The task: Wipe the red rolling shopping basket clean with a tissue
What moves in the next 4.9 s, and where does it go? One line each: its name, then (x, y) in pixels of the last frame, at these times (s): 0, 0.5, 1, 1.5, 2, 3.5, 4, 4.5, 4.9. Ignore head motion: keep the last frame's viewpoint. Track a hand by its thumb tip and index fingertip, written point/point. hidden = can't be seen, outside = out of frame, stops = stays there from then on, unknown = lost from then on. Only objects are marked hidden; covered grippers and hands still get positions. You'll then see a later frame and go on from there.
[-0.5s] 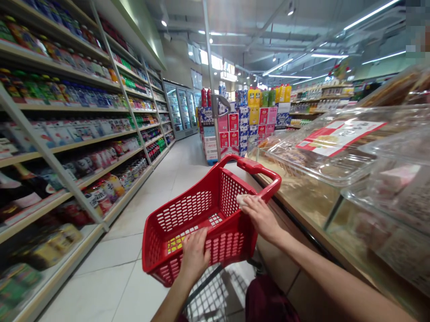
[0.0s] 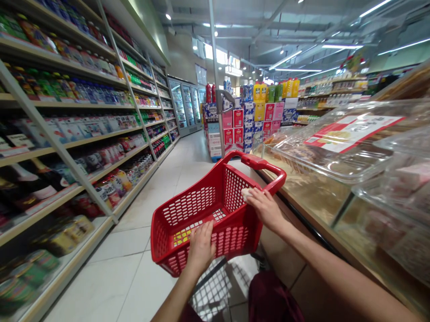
red rolling shopping basket: (210, 217) (210, 218) (209, 208) (211, 208) (217, 210) (215, 206) stops
crumpled white tissue: (246, 194) (236, 202) (213, 216) (215, 221) (234, 224) (215, 237) (215, 240) (225, 236) (250, 223)
left hand: (210, 242)/(212, 222) (191, 253)/(194, 232) (196, 260)/(196, 233) (201, 270)/(204, 242) (199, 261)/(203, 240) (201, 257)/(207, 235) (203, 256)/(209, 234) (200, 253)/(206, 232) (202, 259)/(212, 233)
right hand: (254, 204)/(246, 199) (242, 207)/(234, 202) (218, 218)/(211, 214) (220, 227)/(212, 223) (238, 245)/(228, 237) (219, 250)/(214, 237) (221, 245)/(213, 237) (232, 245)/(223, 239) (254, 234)/(246, 225)

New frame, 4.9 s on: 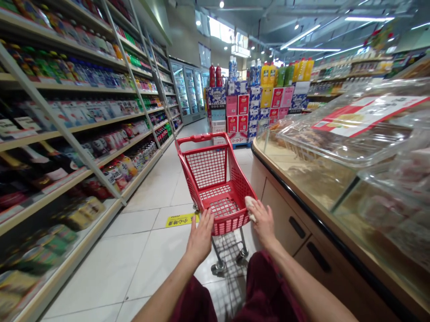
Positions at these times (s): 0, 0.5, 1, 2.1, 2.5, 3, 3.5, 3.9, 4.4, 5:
crumpled white tissue: (250, 206) (253, 216) (238, 233) (242, 229) (249, 227) (258, 217) (249, 204) (249, 200) (240, 208) hidden
left hand: (203, 236)/(213, 214) (204, 237)/(213, 215) (203, 238)/(212, 216) (211, 237)/(218, 215) (211, 239)/(218, 217) (212, 240)/(218, 218) (215, 239)/(218, 218) (211, 240)/(216, 219) (211, 242)/(215, 219) (231, 217)/(230, 209)
right hand: (253, 216)/(245, 208) (259, 228)/(250, 219) (247, 242)/(234, 232) (256, 238)/(242, 227) (263, 233)/(250, 224) (268, 230)/(256, 217) (256, 215)/(247, 205) (256, 212)/(245, 204) (245, 216)/(236, 207) (233, 215)/(234, 200)

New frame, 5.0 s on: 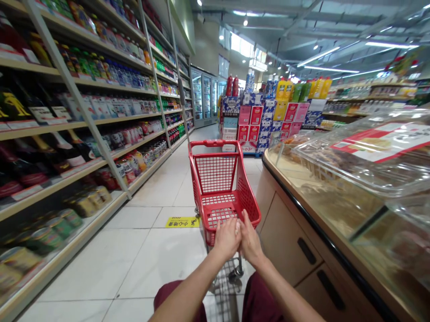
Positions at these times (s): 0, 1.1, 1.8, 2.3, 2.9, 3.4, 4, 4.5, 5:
red rolling shopping basket: (222, 194) (222, 196) (225, 197) (222, 202) stops
crumpled white tissue: hidden (229, 229) (253, 242) (238, 225) (214, 210) (178, 201) (189, 198) (182, 192) (203, 201)
left hand: (238, 229)/(238, 220) (222, 234)/(227, 227) (250, 246)/(253, 241) (235, 228)/(239, 223) (213, 219)/(219, 210) (172, 201)/(183, 194) (183, 203)/(190, 194) (182, 196)/(185, 192) (196, 206)/(203, 199)
right hand: (241, 227)/(243, 211) (238, 231)/(236, 219) (264, 222)/(260, 223) (246, 227)/(242, 220) (244, 224)/(240, 218) (251, 222)/(247, 222) (253, 221)/(250, 224) (256, 220)/(253, 225) (257, 218)/(253, 221)

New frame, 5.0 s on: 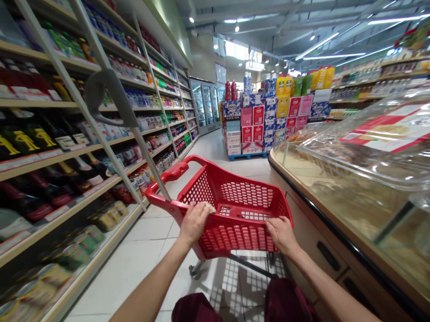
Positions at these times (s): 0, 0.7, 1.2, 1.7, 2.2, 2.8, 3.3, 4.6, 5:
red rolling shopping basket: (227, 210) (226, 210) (226, 210) (226, 209) (227, 209) (226, 209) (224, 211) (222, 233) (222, 235)
crumpled white tissue: (210, 209) (209, 206) (198, 202) (201, 202) (206, 203) (221, 216) (236, 216) (288, 229) (292, 233)
left hand: (204, 215)/(210, 208) (204, 214)/(211, 207) (197, 211)/(203, 202) (199, 212)/(205, 204) (201, 211)/(206, 203) (216, 220)/(213, 204) (214, 212)/(211, 212) (212, 233)/(212, 229) (214, 234)/(214, 229)
right hand: (268, 223)/(264, 226) (267, 224)/(264, 227) (267, 224)/(264, 228) (269, 221)/(265, 226) (272, 219)/(268, 224) (218, 221)/(218, 208) (242, 223)/(234, 209) (295, 242)/(288, 223) (296, 241)/(292, 223)

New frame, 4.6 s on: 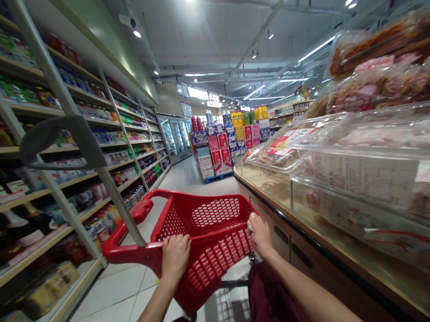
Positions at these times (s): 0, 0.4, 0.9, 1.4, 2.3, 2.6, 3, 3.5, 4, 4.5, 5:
red rolling shopping basket: (198, 240) (198, 241) (201, 241) (201, 237) (202, 231) (203, 234) (204, 233) (204, 232) (202, 234) (204, 235) (200, 238)
crumpled white tissue: (251, 223) (254, 225) (260, 228) (237, 251) (257, 226) (249, 255) (239, 248) (214, 238) (199, 246) (118, 183) (123, 197)
left hand: (189, 240)/(190, 239) (190, 240)/(191, 238) (189, 240)/(190, 237) (235, 256)/(235, 256) (180, 238)/(180, 228) (180, 240)/(181, 229) (182, 243)/(185, 230) (180, 247)/(185, 232) (136, 253)/(139, 233) (134, 262)/(143, 237) (132, 264)/(144, 237)
right hand: (256, 230)/(250, 218) (257, 230)/(253, 218) (265, 233)/(260, 221) (241, 258)/(231, 241) (261, 240)/(252, 225) (257, 254)/(243, 242) (243, 250)/(232, 244) (221, 253)/(211, 245) (205, 264)/(195, 260) (125, 211)/(110, 205) (137, 217)/(120, 213)

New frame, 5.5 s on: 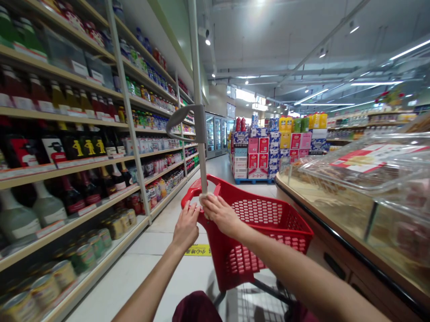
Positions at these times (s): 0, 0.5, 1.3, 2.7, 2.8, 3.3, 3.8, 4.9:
crumpled white tissue: (205, 199) (219, 215) (249, 221) (286, 252) (291, 234) (307, 235) (303, 256) (272, 225)
left hand: (191, 224)/(200, 207) (193, 224)/(200, 207) (223, 223)/(226, 209) (234, 232)/(237, 217) (234, 232)/(237, 216) (235, 232)/(237, 217) stops
right hand: (207, 212)/(199, 204) (222, 233)/(214, 226) (252, 241)/(245, 233) (289, 258)/(279, 248) (298, 253)/(288, 240) (313, 253)/(304, 235) (311, 260)/(300, 242) (279, 245)/(271, 233)

